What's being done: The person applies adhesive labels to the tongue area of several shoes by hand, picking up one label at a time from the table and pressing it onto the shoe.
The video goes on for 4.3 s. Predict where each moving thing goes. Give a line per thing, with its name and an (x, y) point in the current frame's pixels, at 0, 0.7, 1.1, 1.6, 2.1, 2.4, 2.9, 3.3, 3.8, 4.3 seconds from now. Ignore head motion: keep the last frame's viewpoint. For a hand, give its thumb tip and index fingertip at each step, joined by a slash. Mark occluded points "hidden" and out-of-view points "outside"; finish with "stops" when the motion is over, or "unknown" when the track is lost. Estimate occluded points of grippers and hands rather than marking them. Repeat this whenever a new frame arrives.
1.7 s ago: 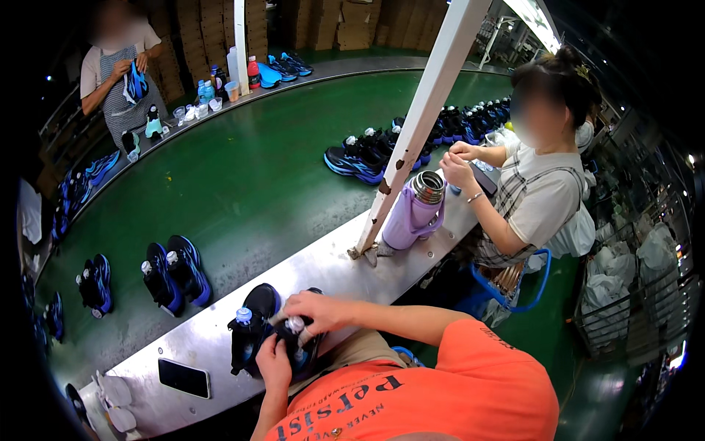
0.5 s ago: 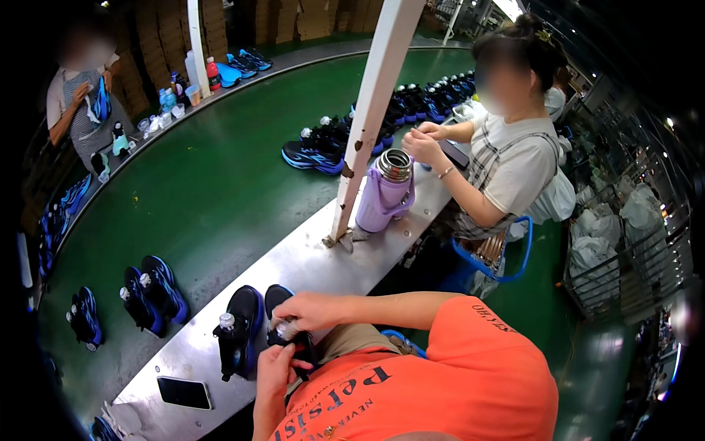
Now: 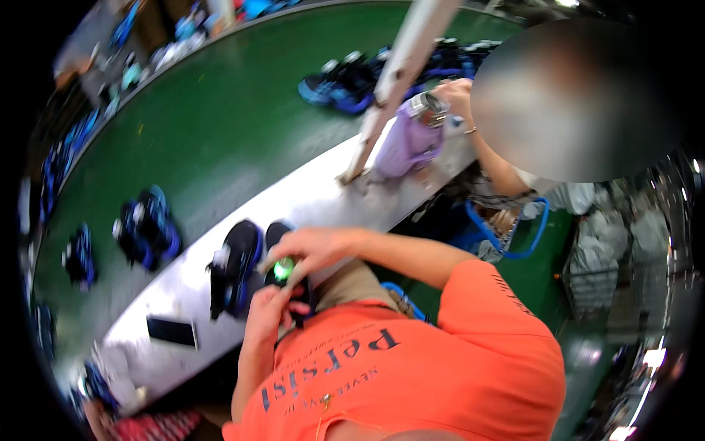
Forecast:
black and blue dial sneaker: (286, 268) (271, 266) (268, 262) (270, 262) (267, 264) (268, 265) (281, 267) (274, 184) (221, 201) (221, 201)
black and blue dial sneaker: (235, 268) (235, 268) (235, 268) (235, 268) (235, 268) (235, 268) (235, 268) (235, 268) (243, 274) (251, 281)
left hand: (288, 288)/(297, 295) (298, 285)/(310, 289) (289, 286)/(306, 286) (282, 286)/(303, 282) (290, 289)/(307, 284) (291, 288)/(308, 282) (288, 312)/(279, 281) (246, 303)/(245, 285) (232, 289)/(229, 280) (230, 280)/(234, 285)
right hand: (291, 282)/(276, 268) (298, 275)/(279, 263) (292, 277)/(280, 264) (294, 276)/(281, 261) (293, 277)/(282, 264) (291, 280)/(282, 265) (317, 297)/(312, 255) (299, 172)/(294, 154) (274, 266)/(237, 250) (270, 270)/(247, 267)

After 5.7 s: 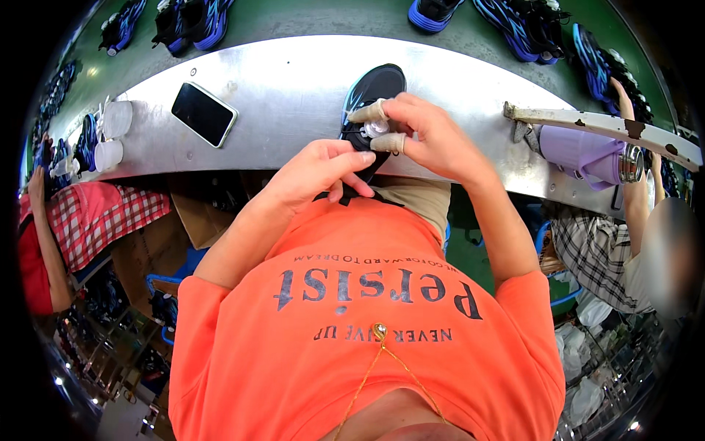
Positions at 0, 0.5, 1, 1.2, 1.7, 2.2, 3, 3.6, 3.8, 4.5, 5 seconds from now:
black and blue dial sneaker: (369, 119) (369, 115) (372, 112) (370, 112) (374, 129) (373, 133) outside (354, 5) stops
black and blue dial sneaker: (542, 29) (542, 29) (542, 29) (542, 29) (542, 29) (542, 29) (517, 9) (439, 105) (434, 116) (462, 147) (484, 137)
black and blue dial sneaker: (508, 26) (508, 26) (508, 26) (508, 26) (508, 26) (508, 26) (471, 17) (351, 82) stops
left hand: (366, 151)/(370, 164) (365, 154)/(373, 167) (369, 152)/(379, 162) (367, 148)/(381, 159) (387, 146)/(377, 121) (352, 212)/(356, 185) (336, 5)/outside (316, 75)/(320, 55) (364, 144)/(371, 123) (403, 118)/(397, 117) (423, 162)/(421, 174)
right hand: (377, 138)/(374, 117) (374, 144)/(367, 115) (379, 140)/(376, 114) (374, 143)/(373, 118) (377, 73)/(378, 55) (375, 78)/(370, 62) (489, 48)/(497, 35) (411, 175)/(391, 145) (451, 128)/(426, 94) (444, 155)/(429, 127) (446, 157)/(442, 129)

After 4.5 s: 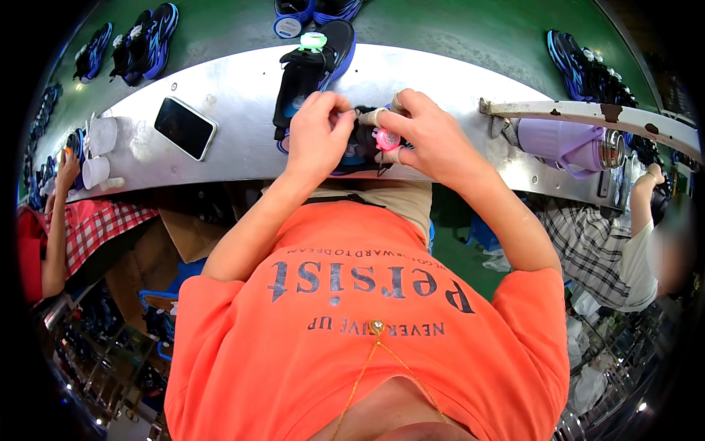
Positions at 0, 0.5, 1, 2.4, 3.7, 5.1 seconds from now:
black and blue dial sneaker: (369, 141) (394, 127) (403, 126) (412, 136) (400, 137) (392, 143)
left hand: (353, 115)/(347, 114) (374, 157)/(374, 169) (383, 162)/(387, 173) (402, 174)/(407, 184) (380, 155)/(378, 160) (387, 149)/(409, 130)
right hand: (398, 149)/(379, 122) (398, 150)/(393, 123) (393, 153)/(391, 123) (411, 160)/(400, 134) (412, 150)/(412, 109) (418, 140)/(412, 111)

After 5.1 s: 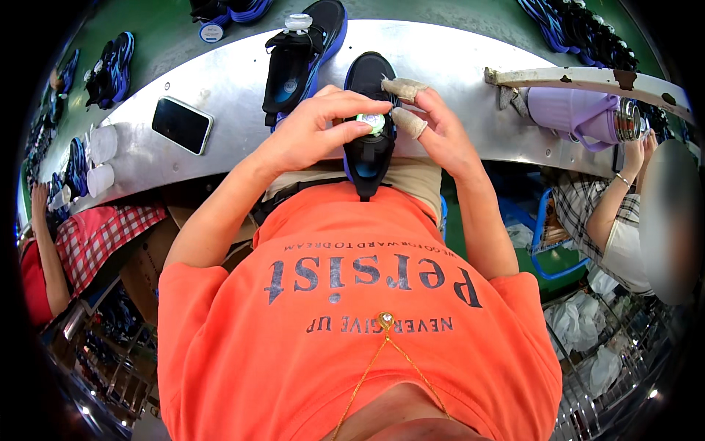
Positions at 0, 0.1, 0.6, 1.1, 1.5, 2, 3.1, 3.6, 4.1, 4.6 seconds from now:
black and blue dial sneaker: (369, 123) (369, 122) (364, 124) (396, 12) outside stops
black and blue dial sneaker: (303, 61) (303, 61) (303, 61) (303, 61) (312, 74) (338, 106) (339, 110) (342, 107) (343, 107) (351, 103)
left hand: (362, 130)/(386, 108) (364, 132)/(385, 102) (366, 137)/(381, 109) (259, 96)/(268, 72) (282, 87)/(292, 65) (317, 91)/(320, 85) (340, 135)/(344, 145) (345, 138)/(350, 150) (345, 139)/(351, 150) (352, 136)/(358, 147)
right hand: (398, 117)/(390, 87) (400, 117)/(392, 89) (394, 129)/(391, 92) (427, 27)/outside (369, 49)/(339, 28) (350, 120)/(329, 79) (353, 125)/(345, 95) (354, 125)/(346, 97) (350, 128)/(349, 97) (358, 126)/(350, 97)

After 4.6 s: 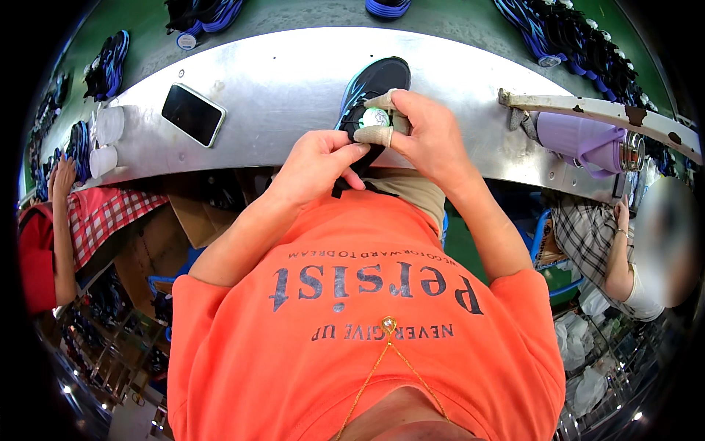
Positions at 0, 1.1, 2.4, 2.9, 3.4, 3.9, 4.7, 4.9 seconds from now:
black and blue dial sneaker: (370, 112) (376, 121) (362, 126) (354, 87) hidden hidden outside outside
black and blue dial sneaker: hidden hidden hidden outside outside (510, 3) (375, 94) (390, 103)
black and blue dial sneaker: hidden hidden hidden outside outside outside (326, 52) (326, 52)
left hand: (367, 145)/(371, 155) (379, 129)/(356, 115) (361, 133)/(378, 111) (328, 150)/(329, 134) outside (523, 39)/(533, 25) (338, 106)/(343, 87) (366, 98)/(364, 88)
right hand: (373, 135)/(369, 105) (362, 147)/(371, 90) (383, 117)/(391, 79) (424, 81)/(419, 62) (494, 32)/(495, 19) (448, 121)/(451, 97) (417, 110)/(394, 64) (396, 105)/(383, 54)

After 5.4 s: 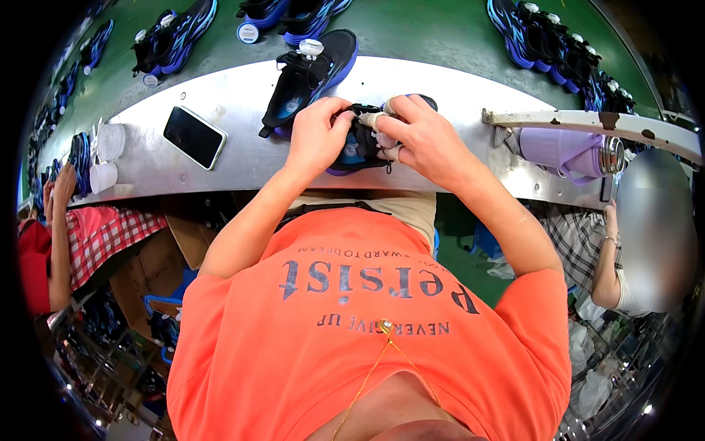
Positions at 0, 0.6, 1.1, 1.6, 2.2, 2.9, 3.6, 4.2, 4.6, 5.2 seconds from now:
black and blue dial sneaker: (372, 138) (372, 129) (373, 133) (372, 133) (369, 137) (369, 142) (392, 100) (428, 16) stops
black and blue dial sneaker: (310, 82) (310, 82) (310, 82) (310, 82) (310, 82) (310, 82) (310, 82) (344, 124) (343, 135) (347, 129)
left hand: (347, 115)/(345, 109) (363, 152)/(362, 163) (364, 155)/(369, 164) (368, 166)/(369, 169) (365, 167)/(368, 174) (360, 168)/(356, 180) (328, 121)/(335, 108) (312, 129)/(315, 118) (317, 113)/(315, 116) (336, 150)/(336, 162)
right hand: (392, 143)/(381, 123) (383, 141)/(383, 123) (375, 151)/(372, 121) (372, 149)/(371, 118) (375, 153)/(364, 125) (382, 150)/(378, 123) (421, 107)/(418, 73) (379, 140)/(352, 87) (369, 143)/(353, 122) (358, 140)/(354, 116)

